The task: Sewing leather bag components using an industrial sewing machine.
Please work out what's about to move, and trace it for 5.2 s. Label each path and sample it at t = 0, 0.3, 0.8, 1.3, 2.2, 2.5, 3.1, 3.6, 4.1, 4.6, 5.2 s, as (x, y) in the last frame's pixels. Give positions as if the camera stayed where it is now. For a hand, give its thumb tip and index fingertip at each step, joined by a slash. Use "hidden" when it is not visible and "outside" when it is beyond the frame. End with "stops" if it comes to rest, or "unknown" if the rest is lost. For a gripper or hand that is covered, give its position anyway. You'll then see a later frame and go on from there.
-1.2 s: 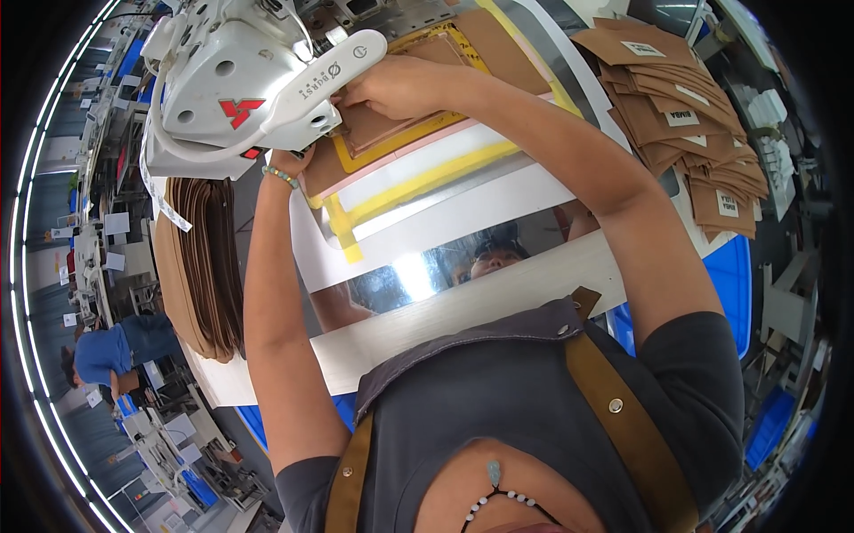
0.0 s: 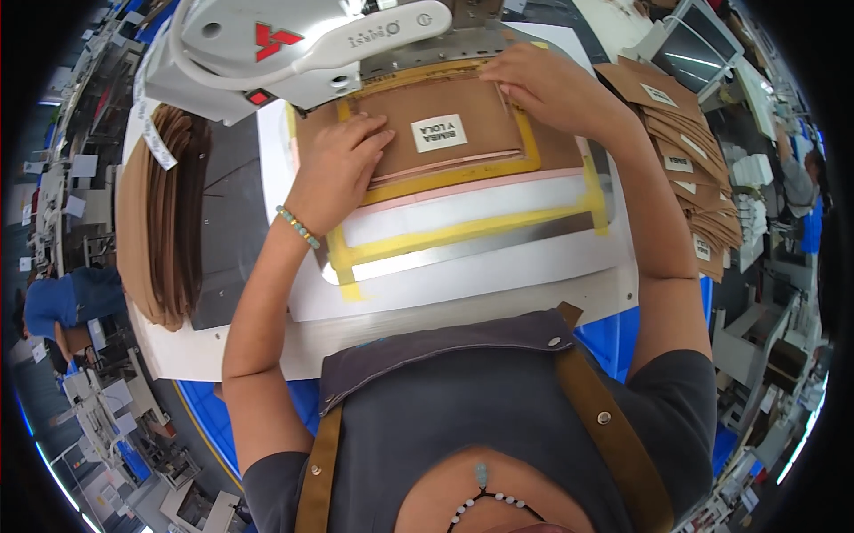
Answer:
brown leather panel with white label in yellow sewing template: (438, 131) (438, 130) (439, 131) (428, 133) (361, 145) (344, 151) (309, 164) stops
left hand: (370, 155)/(389, 132) (385, 154)/(395, 121) (389, 155)/(399, 118) (389, 156)/(391, 118) (399, 152)/(398, 122) (389, 152)/(387, 122) (345, 159)/(350, 133) (343, 191)/(355, 164) (341, 180)/(353, 149) (353, 196)/(366, 172) (347, 196)/(359, 163)
right hand: (502, 90)/(484, 80) (513, 114)/(486, 93) (512, 119)/(466, 92) (502, 119)/(456, 93) (435, 122)/(412, 104) (432, 125)/(402, 112) (711, 432)/(679, 436) (507, 277)/(473, 266) (395, 167)/(375, 164) (391, 179)/(387, 169) (413, 188)/(384, 180)

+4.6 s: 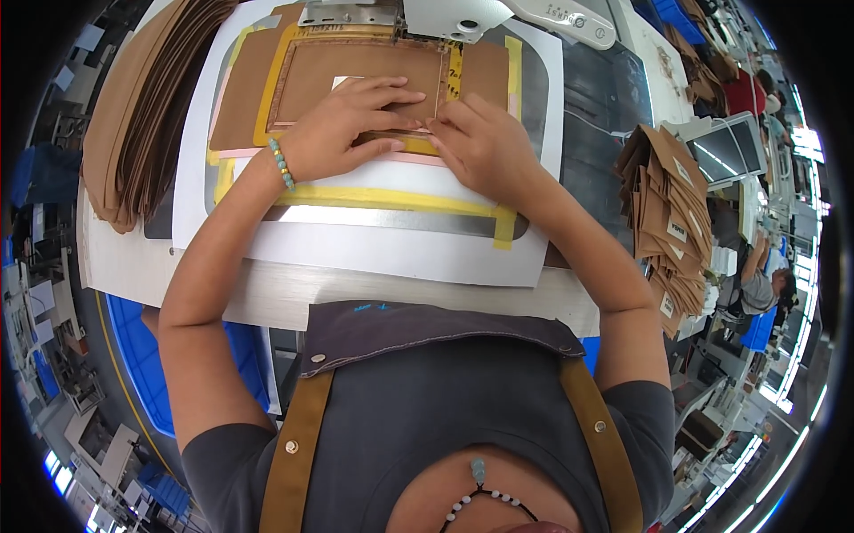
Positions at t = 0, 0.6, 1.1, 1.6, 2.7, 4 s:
brown leather panel with white label in yellow sewing template: (362, 89) (362, 86) (363, 80) (366, 66) (379, 31) (502, 58)
left hand: (391, 143)/(414, 124) (386, 140)/(413, 112) (388, 138)/(418, 115) (395, 119)/(420, 94) (280, 48)/(291, 31) (373, 43)/(362, 32)
right hand: (438, 141)/(438, 130) (459, 159)/(436, 139) (456, 159)/(437, 143) (472, 139)/(455, 120) (472, 140)/(460, 130) (531, 130)/(526, 126)

